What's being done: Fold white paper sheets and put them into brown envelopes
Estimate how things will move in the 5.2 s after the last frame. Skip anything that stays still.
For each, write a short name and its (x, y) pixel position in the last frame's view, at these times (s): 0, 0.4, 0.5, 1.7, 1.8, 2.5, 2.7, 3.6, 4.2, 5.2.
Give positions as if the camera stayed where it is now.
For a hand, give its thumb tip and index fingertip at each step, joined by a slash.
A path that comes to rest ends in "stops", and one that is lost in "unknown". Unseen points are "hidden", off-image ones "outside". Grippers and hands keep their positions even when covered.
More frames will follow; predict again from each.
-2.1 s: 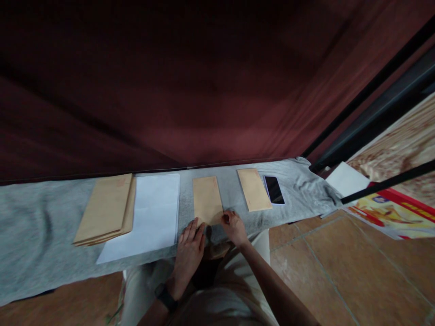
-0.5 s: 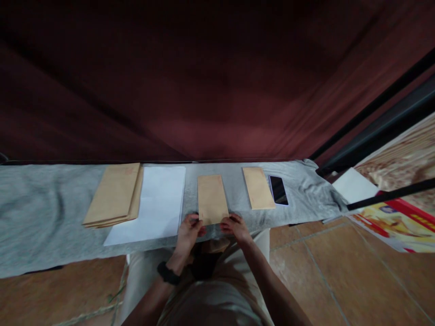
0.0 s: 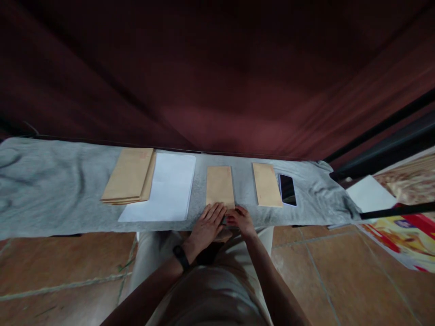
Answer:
brown envelope: (220, 187) (219, 188) (219, 188) (220, 189) (220, 189) (221, 194) (218, 197) (267, 185) hidden (268, 184)
left hand: (221, 225)/(227, 211) (222, 229)/(227, 211) (222, 229)/(227, 211) (213, 232)/(214, 212) (213, 232)/(214, 212) (207, 199)/(205, 196) (214, 202)/(213, 198) (223, 203)/(221, 200) (220, 204)/(220, 202) (221, 220)/(232, 216)
right hand: (228, 209)/(230, 210) (233, 215)/(232, 207) (229, 220)/(226, 210) (234, 210)/(232, 209) (232, 209)/(232, 208) (236, 211)/(235, 213) (237, 212)/(236, 212) (272, 200)/(273, 205) unknown

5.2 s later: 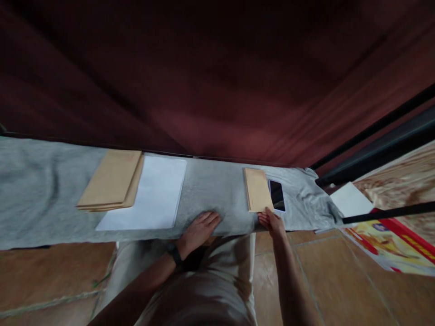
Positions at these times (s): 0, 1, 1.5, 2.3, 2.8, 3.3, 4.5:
left hand: (211, 227)/(222, 223) (210, 229)/(221, 223) (206, 227)/(220, 221) (212, 224)/(221, 218) (248, 211)/(253, 202) (247, 214)/(252, 202) (172, 232)/(161, 212)

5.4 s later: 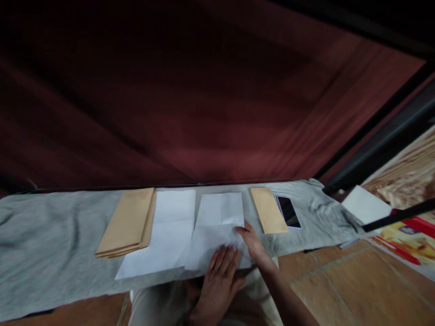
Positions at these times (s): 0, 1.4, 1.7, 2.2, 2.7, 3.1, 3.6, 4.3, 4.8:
white paper sheet: (219, 230) (223, 227) (224, 226) (224, 227) (226, 222) (226, 220) (224, 222) (227, 228) (227, 231)
left hand: (239, 276)/(240, 253) (216, 224)/(210, 211) (225, 244)/(226, 227) (220, 268)/(216, 245) (210, 258)/(222, 241) (231, 238)/(231, 224) (227, 210)/(225, 201) (202, 260)/(212, 251) (205, 257)/(207, 251)
right hand: (235, 227)/(232, 227) (238, 223)/(238, 211) (232, 239)/(230, 224) (246, 247)/(243, 232) (243, 254)/(237, 240) (243, 254)/(235, 241) (243, 254)/(235, 241) (246, 265)/(237, 256) (257, 248)/(252, 253)

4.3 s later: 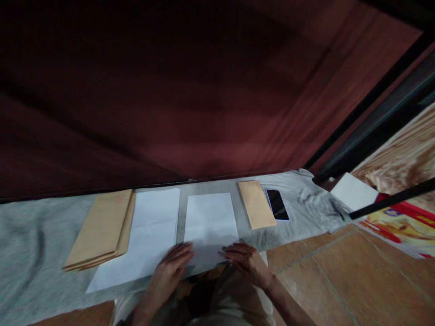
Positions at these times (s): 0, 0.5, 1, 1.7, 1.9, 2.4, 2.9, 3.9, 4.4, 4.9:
white paper sheet: (211, 227) (211, 231) (212, 225) (210, 219) stops
left hand: (186, 263)/(196, 253) (188, 260)/(190, 253) (191, 238)/(187, 247) (189, 222)/(186, 227) (189, 222)/(186, 226) (189, 220)/(185, 224) (190, 220)/(186, 223) (211, 229)/(209, 214) (207, 233)/(207, 217) (209, 236)/(203, 219)
right hand: (231, 264)/(222, 256) (242, 247)/(238, 251) (239, 228)/(237, 236) (235, 215)/(235, 219) (234, 214)/(234, 218) (233, 212)/(234, 213) (215, 222)/(212, 212) (217, 225)/(212, 213) (212, 232)/(211, 219) (226, 231)/(226, 217)

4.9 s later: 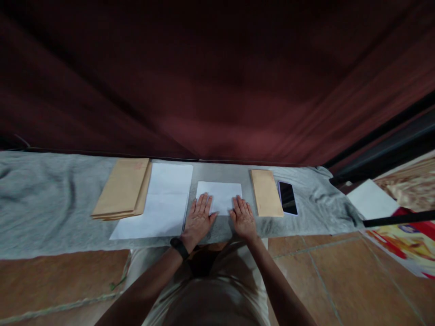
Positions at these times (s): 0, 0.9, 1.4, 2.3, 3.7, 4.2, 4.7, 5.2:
left hand: (215, 213)/(212, 197) (213, 211)/(211, 197) (216, 204)/(216, 190) (211, 204)/(210, 190) (211, 204)/(210, 190) (221, 225)/(217, 207) (209, 223)/(204, 206) (217, 206)/(217, 193)
right hand: (232, 212)/(234, 200) (222, 208)/(222, 197) (223, 207)/(223, 196) (214, 199)/(215, 190) (227, 218)/(228, 206) (228, 219)/(229, 207) (235, 219)/(238, 206) (224, 210)/(224, 199)

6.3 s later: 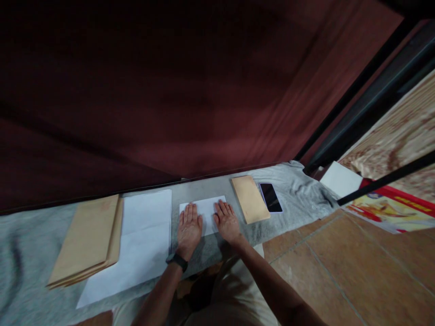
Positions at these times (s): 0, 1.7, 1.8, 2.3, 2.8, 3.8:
left hand: (199, 218)/(195, 206) (185, 230)/(183, 229) (185, 230)/(184, 227) (185, 233)/(181, 226) (191, 230)/(188, 219) (203, 218)/(203, 205)
right hand: (215, 216)/(215, 205) (224, 230)/(226, 215) (224, 230)/(226, 216) (216, 232)/(215, 218) (211, 235)/(209, 222) (208, 216)/(207, 206)

